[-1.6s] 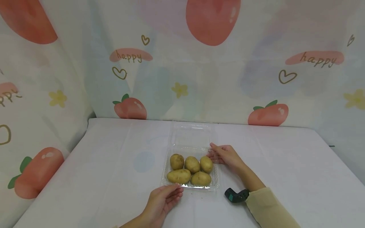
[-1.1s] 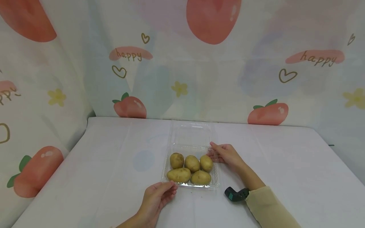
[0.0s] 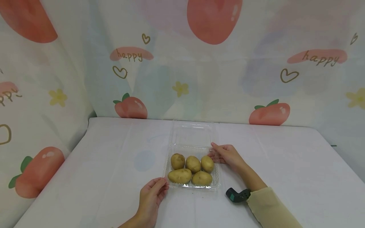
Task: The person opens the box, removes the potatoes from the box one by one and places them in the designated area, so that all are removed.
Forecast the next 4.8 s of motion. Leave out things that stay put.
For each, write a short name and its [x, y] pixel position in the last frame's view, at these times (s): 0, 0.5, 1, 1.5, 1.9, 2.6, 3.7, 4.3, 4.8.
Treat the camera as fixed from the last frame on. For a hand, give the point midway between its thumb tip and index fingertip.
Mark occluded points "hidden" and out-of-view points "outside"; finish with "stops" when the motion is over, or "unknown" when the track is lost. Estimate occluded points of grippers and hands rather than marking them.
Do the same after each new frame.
right hand: [217, 148] [217, 147] [223, 143] [221, 144] [211, 150] [197, 156] [184, 161] stops

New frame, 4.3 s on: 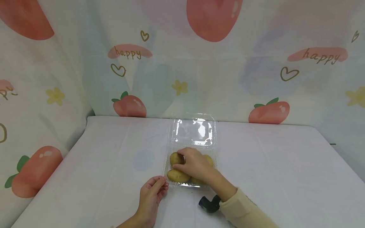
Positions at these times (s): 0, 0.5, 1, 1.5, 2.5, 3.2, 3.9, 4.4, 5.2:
round brownish potato: [177, 160] [177, 160] [176, 159] [176, 159] [175, 156] [182, 154] [197, 150] [204, 151] [222, 148]
right hand: [181, 162] [182, 160] [180, 164] [180, 166] [180, 159] [187, 157] [201, 152] [208, 154] [226, 150]

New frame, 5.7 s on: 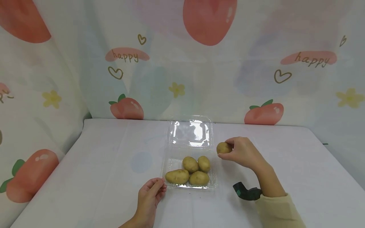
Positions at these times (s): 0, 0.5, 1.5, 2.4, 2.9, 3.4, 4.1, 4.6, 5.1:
round brownish potato: [224, 149] [224, 154] [224, 158] stops
right hand: [227, 152] [228, 156] [228, 160] [227, 161] [228, 160] [224, 152] [211, 156] [202, 161] [197, 163]

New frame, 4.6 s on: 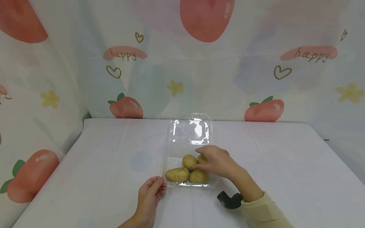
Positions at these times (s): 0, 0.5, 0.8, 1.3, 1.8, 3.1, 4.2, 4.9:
oval yellow potato: [190, 162] [190, 162] [190, 162] [189, 162] [189, 162] [188, 157] [199, 153] [208, 149]
right hand: [202, 159] [196, 162] [196, 162] [198, 165] [199, 165] [196, 163] [206, 158] [215, 154]

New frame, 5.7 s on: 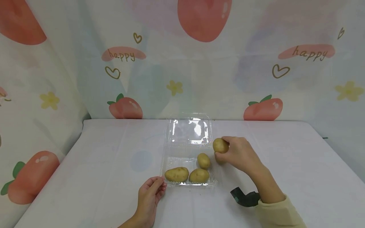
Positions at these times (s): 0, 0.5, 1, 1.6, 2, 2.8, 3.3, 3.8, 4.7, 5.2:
oval yellow potato: [221, 146] [229, 146] [235, 150] [236, 153] [236, 155] stops
right hand: [226, 150] [233, 149] [242, 154] [243, 156] [242, 157] [242, 159] [241, 159] [240, 159] [231, 152] [218, 156]

